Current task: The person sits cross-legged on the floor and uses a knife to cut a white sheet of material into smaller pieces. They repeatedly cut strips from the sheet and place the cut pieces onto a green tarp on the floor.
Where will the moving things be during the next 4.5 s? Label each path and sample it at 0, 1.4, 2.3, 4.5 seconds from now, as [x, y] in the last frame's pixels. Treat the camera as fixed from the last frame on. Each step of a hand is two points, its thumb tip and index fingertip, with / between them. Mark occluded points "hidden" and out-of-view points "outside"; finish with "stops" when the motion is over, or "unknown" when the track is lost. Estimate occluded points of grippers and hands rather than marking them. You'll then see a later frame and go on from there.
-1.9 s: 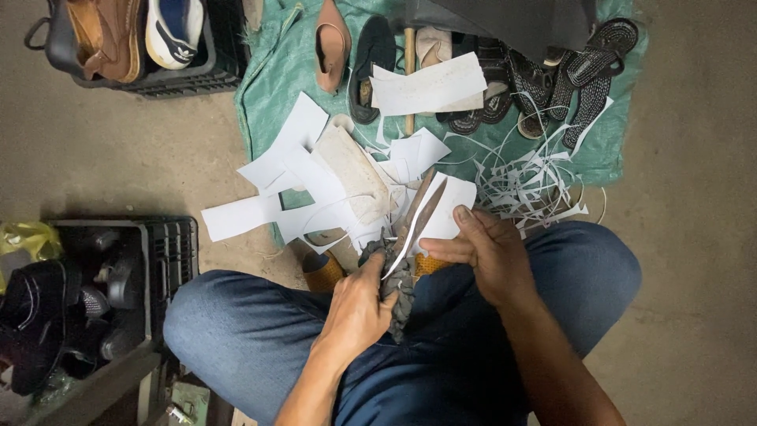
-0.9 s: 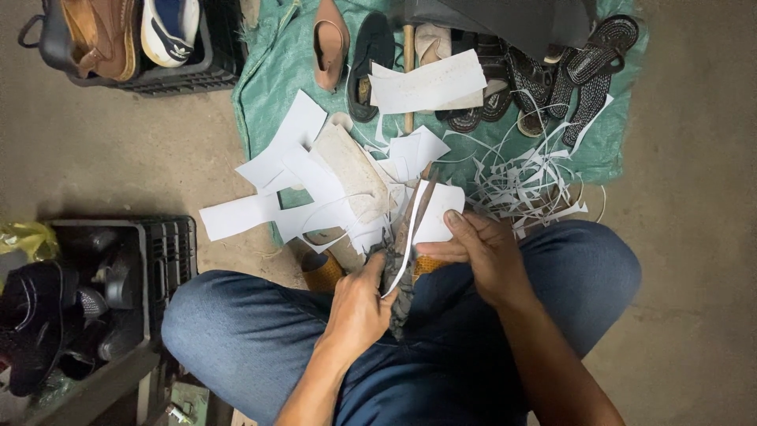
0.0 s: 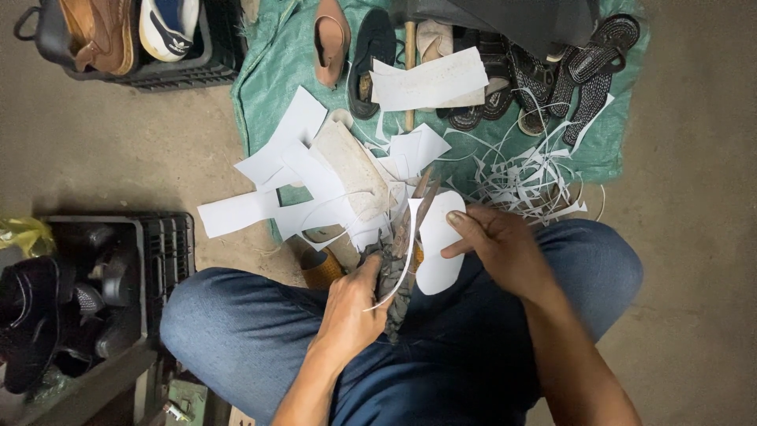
large scissors with cloth-wrapped handles: [399, 245] [381, 259] [385, 259] hidden
white insole cutout: [440, 243] [449, 234] [448, 235] [597, 117]
left hand: [388, 288]/[383, 275] [372, 309]/[364, 281] [375, 309]/[369, 276] unknown
right hand: [452, 217]/[461, 242] [441, 222]/[441, 216] [438, 228]/[434, 212] [660, 125]/[648, 123]

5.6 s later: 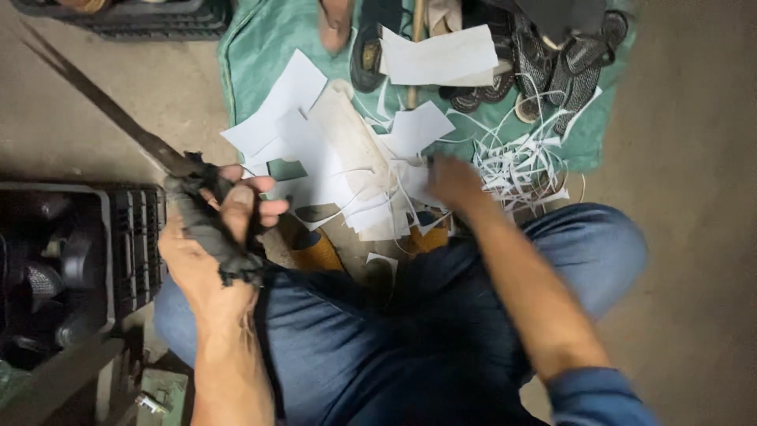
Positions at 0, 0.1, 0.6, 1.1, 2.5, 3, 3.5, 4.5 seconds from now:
large scissors with cloth-wrapped handles: [183, 175] [199, 160] [286, 163] [312, 169] [374, 174] [336, 188] [424, 205] [477, 237]
white sheet with traced insole outline: [416, 185] [416, 185] [416, 206] [449, 210] [453, 236] [442, 140] [511, 153] [651, 169]
left hand: [243, 187]/[241, 177] [257, 181]/[253, 172] [322, 190]/[312, 170] [341, 195]/[334, 179] [407, 197]/[395, 188] [383, 185]/[353, 171] [466, 216]/[450, 202] [477, 281]/[472, 258]
right hand: [424, 185]/[435, 157] [418, 204]/[431, 165] [422, 226]/[428, 191] [430, 233]/[437, 195] [447, 244]/[442, 257] [463, 242]/[458, 188] [475, 209]/[468, 187] [528, 201]/[588, 174]

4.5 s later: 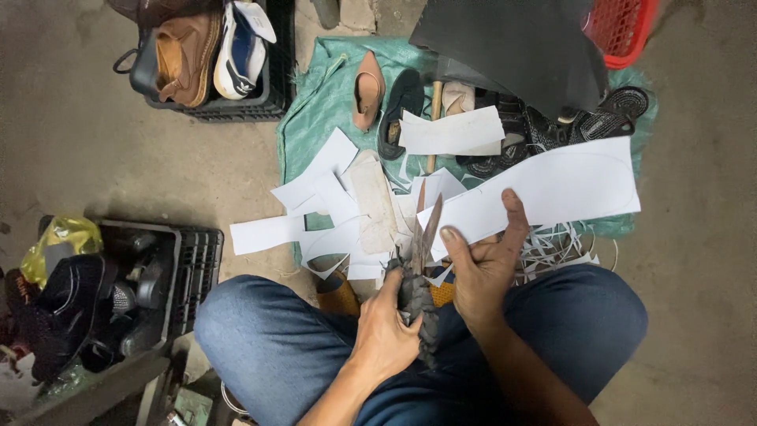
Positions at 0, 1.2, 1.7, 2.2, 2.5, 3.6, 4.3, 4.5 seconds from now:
large scissors with cloth-wrapped handles: [416, 267] [415, 269] [409, 277] [403, 286] [399, 285] [398, 280] [397, 275] [391, 273]
white sheet with traced insole outline: [532, 193] [547, 183] [542, 163] [527, 157] [508, 167] [483, 176] [477, 183] [469, 185]
left hand: [418, 312]/[412, 289] [411, 305]/[411, 286] [401, 319]/[395, 285] [396, 327]/[392, 297] [392, 325]/[388, 295] [390, 319]/[391, 304] [390, 317]/[392, 290] [385, 311]/[380, 278]
right hand: [449, 230]/[505, 196] [452, 230]/[510, 192] [454, 236]/[506, 180] [454, 249]/[493, 188] [446, 255]/[475, 196] [428, 262]/[452, 209] [419, 262]/[444, 216] [423, 259]/[438, 217]

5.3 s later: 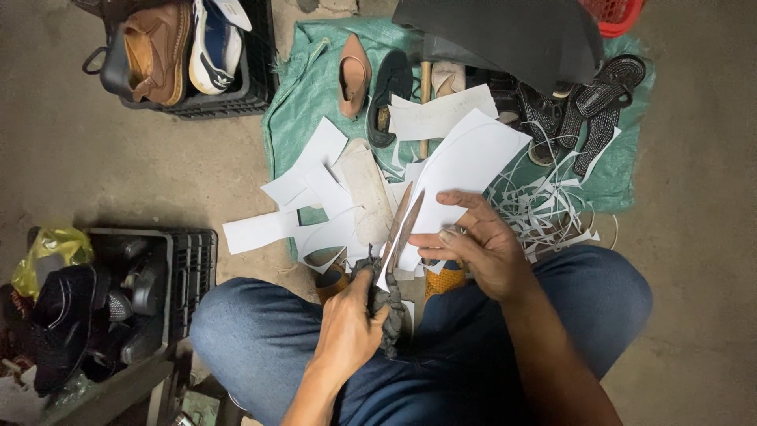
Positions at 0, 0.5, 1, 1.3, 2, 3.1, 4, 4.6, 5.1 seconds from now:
white sheet with traced insole outline: [455, 180] [450, 179] [445, 180] [440, 184] [434, 190] [434, 209] [431, 224] [425, 230] [418, 232]
left hand: [382, 308]/[375, 281] [380, 306]/[375, 279] [379, 303]/[375, 275] [376, 299]/[371, 269] [376, 295]/[368, 264] [388, 304]/[378, 281] [386, 303]/[377, 274] [382, 300]/[376, 278] [381, 299]/[374, 272]
right hand: [446, 231]/[440, 200] [431, 240]/[429, 205] [425, 247]/[413, 230] [419, 252]/[414, 224] [415, 255]/[410, 230] [438, 228]/[443, 204] [439, 232]/[442, 210] [436, 236]/[435, 218] [428, 243]/[417, 247]

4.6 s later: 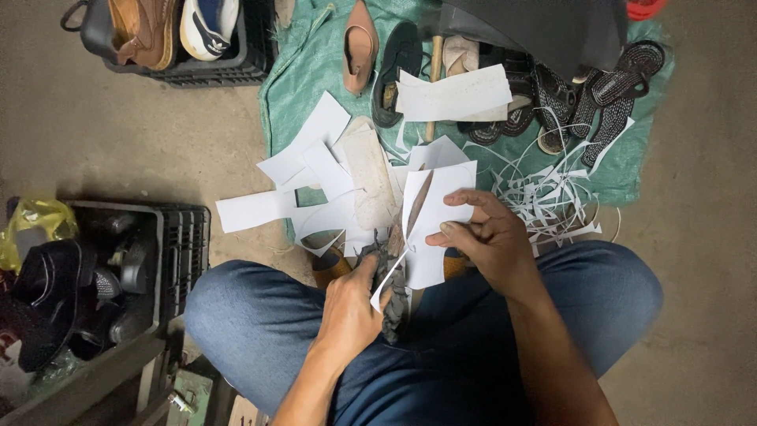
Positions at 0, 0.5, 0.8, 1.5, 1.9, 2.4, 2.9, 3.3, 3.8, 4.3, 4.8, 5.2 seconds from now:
large scissors with cloth-wrapped handles: [396, 247] [394, 245] [395, 246] [396, 248] [395, 253] [394, 258] stops
white sheet with traced insole outline: [436, 219] [428, 221] [432, 221] [441, 227] [442, 227] [447, 227] [445, 242] [444, 245] [438, 249] stops
left hand: [386, 289]/[380, 267] [385, 288]/[378, 260] [384, 289]/[378, 258] [388, 297]/[379, 271] [387, 296]/[380, 269] [380, 302]/[379, 284] [384, 309]/[380, 281] [382, 312]/[379, 291] [386, 313]/[380, 280] [390, 313]/[380, 285] [387, 311]/[381, 278] [382, 310]/[380, 280]
right hand: [447, 226]/[447, 207] [439, 233]/[427, 236] [447, 235]/[443, 215] [454, 216]/[451, 200] [455, 219]/[452, 201] [458, 221]/[458, 201] [450, 235]/[450, 212] [449, 239]/[449, 217] [444, 244]/[445, 223] stops

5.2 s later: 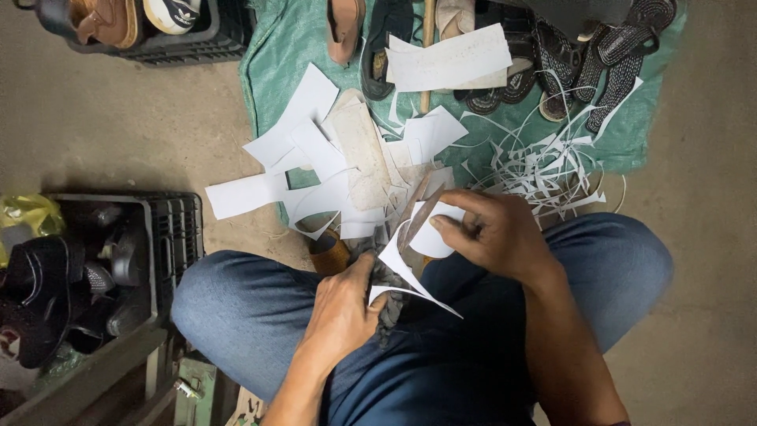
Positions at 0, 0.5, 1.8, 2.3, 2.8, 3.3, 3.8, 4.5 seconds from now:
large scissors with cloth-wrapped handles: [392, 246] [381, 216] [408, 230] [413, 235] [417, 240] [418, 245] [413, 252] [418, 254]
white sheet with traced insole outline: [433, 231] [456, 138] [557, 193] [587, 180] [588, 172] [590, 160] [564, 167] [543, 171]
left hand: [380, 295]/[376, 264] [366, 272]/[374, 238] [405, 287]/[400, 246] [404, 291]/[406, 260] [410, 299]/[406, 266] [405, 299]/[403, 260] [411, 302]/[402, 275] [410, 302]/[402, 279]
right hand: [439, 225]/[438, 203] [431, 205]/[412, 214] [454, 215]/[446, 231] [472, 212]/[461, 211] [478, 215]/[479, 197] [484, 215]/[492, 192] [476, 224]/[479, 205] [471, 230]/[477, 218]

